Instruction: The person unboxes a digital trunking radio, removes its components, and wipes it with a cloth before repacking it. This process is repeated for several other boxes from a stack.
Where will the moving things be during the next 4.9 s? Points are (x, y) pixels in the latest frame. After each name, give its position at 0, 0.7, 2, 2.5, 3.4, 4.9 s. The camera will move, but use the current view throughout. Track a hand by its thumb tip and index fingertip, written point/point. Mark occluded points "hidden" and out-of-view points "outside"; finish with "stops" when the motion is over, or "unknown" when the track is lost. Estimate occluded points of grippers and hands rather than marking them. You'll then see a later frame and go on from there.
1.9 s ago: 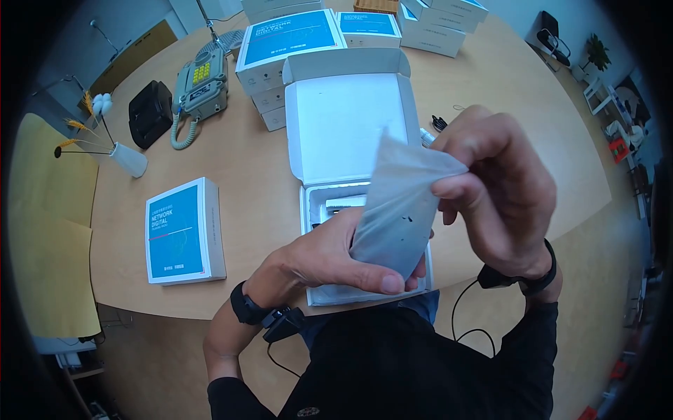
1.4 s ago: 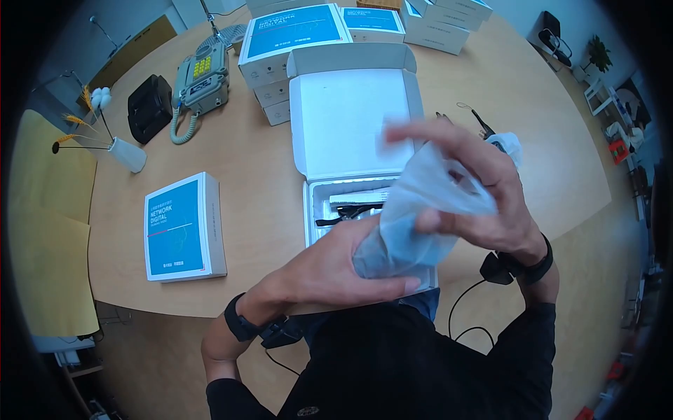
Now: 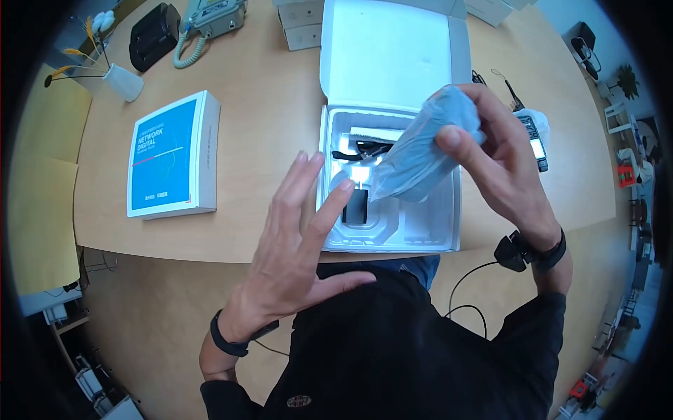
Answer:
white and blue radio box: (391, 136) (391, 136) (383, 144) (390, 152) (392, 191) (419, 176)
radio in translucent plastic bag: (431, 145) (423, 191) (425, 192) (425, 192) hidden hidden
left hand: (364, 268)/(351, 177) (359, 250)/(342, 223) (320, 67)/(303, 78) (337, 149)/(321, 137) (367, 189)/(357, 131) (367, 197)/(342, 101)
right hand: (439, 132)/(436, 97) (420, 187)/(425, 156) (448, 75)/(443, 68) (466, 144)/(471, 112) (447, 204)/(452, 144) (491, 204)/(519, 129)

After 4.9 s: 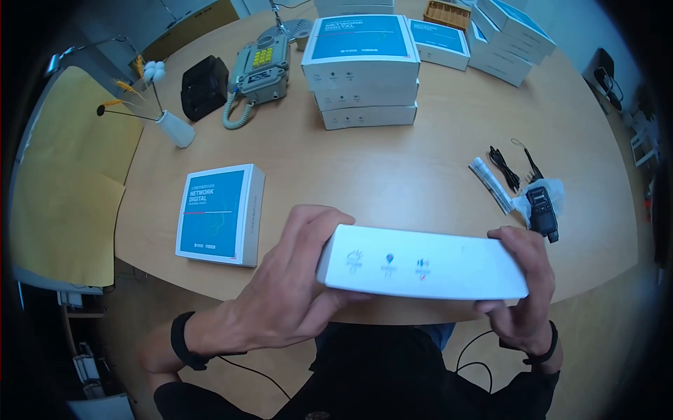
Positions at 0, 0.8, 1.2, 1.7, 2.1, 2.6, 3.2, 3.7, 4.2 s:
white and blue radio box: (421, 265) (446, 244) (472, 240) (457, 244) (448, 242) (459, 246) (469, 243) (429, 242) (407, 233)
left hand: (366, 290)/(353, 221) (335, 221)/(351, 196) (352, 207)/(353, 201) (377, 203)/(368, 218) (386, 246)/(373, 192) (381, 287)/(386, 196) (407, 284)/(432, 274) (383, 323)/(388, 261) (365, 244)/(356, 218)
right hand: (470, 295)/(503, 231) (521, 228)/(515, 202) (530, 207)/(518, 208) (537, 211)/(514, 210) (525, 223)/(508, 182) (487, 277)/(504, 202) (528, 288)/(507, 220) (463, 286)/(482, 226) (451, 263)/(466, 215)

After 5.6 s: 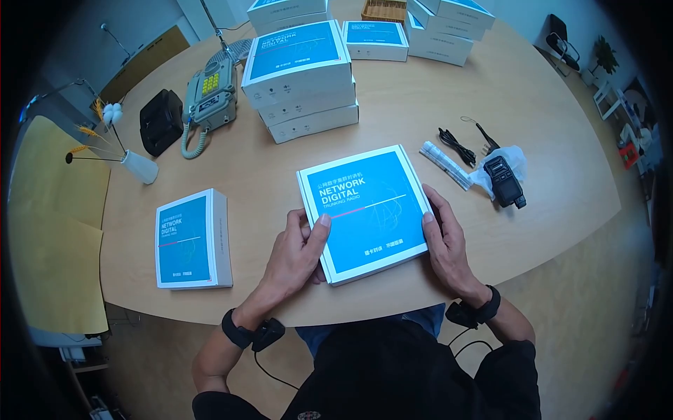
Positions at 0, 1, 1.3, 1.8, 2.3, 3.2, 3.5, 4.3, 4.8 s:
white and blue radio box: (366, 213) (359, 213) (359, 213) (369, 213) (363, 270) (361, 234) (352, 218) stops
folded white paper leaflet: hidden hidden hidden hidden hidden (355, 217) (355, 217) (377, 207) (370, 210)
left hand: (324, 216)/(310, 214) (352, 282)/(353, 293) (408, 349)/(409, 352) (336, 287)/(309, 239) (333, 322)/(340, 314) (321, 154)/(332, 132) (326, 271)/(345, 224) (344, 259)/(353, 209) (353, 254)/(354, 217)
right hand: (426, 215)/(423, 188) (391, 255)/(385, 266) (393, 325)/(347, 310) (426, 226)/(431, 193) (413, 311)/(408, 300) (405, 305)/(401, 298) (402, 298)/(397, 290) stops

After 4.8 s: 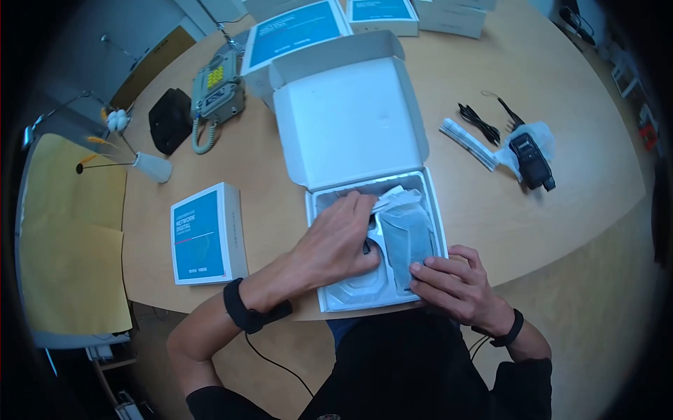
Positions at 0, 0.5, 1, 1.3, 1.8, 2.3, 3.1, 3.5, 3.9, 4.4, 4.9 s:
folded white paper leaflet: (385, 197) (387, 199) (387, 195) (380, 191) (367, 162) (374, 192) (364, 207) (360, 214) (343, 221) stops
black cable and strap bundle: hidden hidden (373, 214) (373, 206) (364, 183) (373, 207) stops
black USB power adapter: (366, 248) (368, 245) (362, 242) (358, 241) (342, 216) (355, 240) hidden hidden (357, 269) stops
left hand: (370, 245)/(370, 205) (371, 245)/(378, 198) (369, 240)/(370, 198) (369, 241)/(370, 192) (355, 218)/(353, 167) (351, 259)/(368, 196) (400, 245)/(405, 212) (391, 262)/(406, 228) (320, 245)/(331, 204) (329, 222)/(329, 194) (282, 160)/(283, 159)
right hand: (423, 295)/(417, 285) (418, 299)/(417, 285) (417, 299)/(416, 283) (419, 297)/(419, 280) (418, 299)/(416, 282) (418, 299)/(417, 281) (420, 288)/(415, 282) (420, 287)/(415, 282) (411, 294)/(412, 279) (395, 298)/(387, 254) (399, 307)/(386, 252)

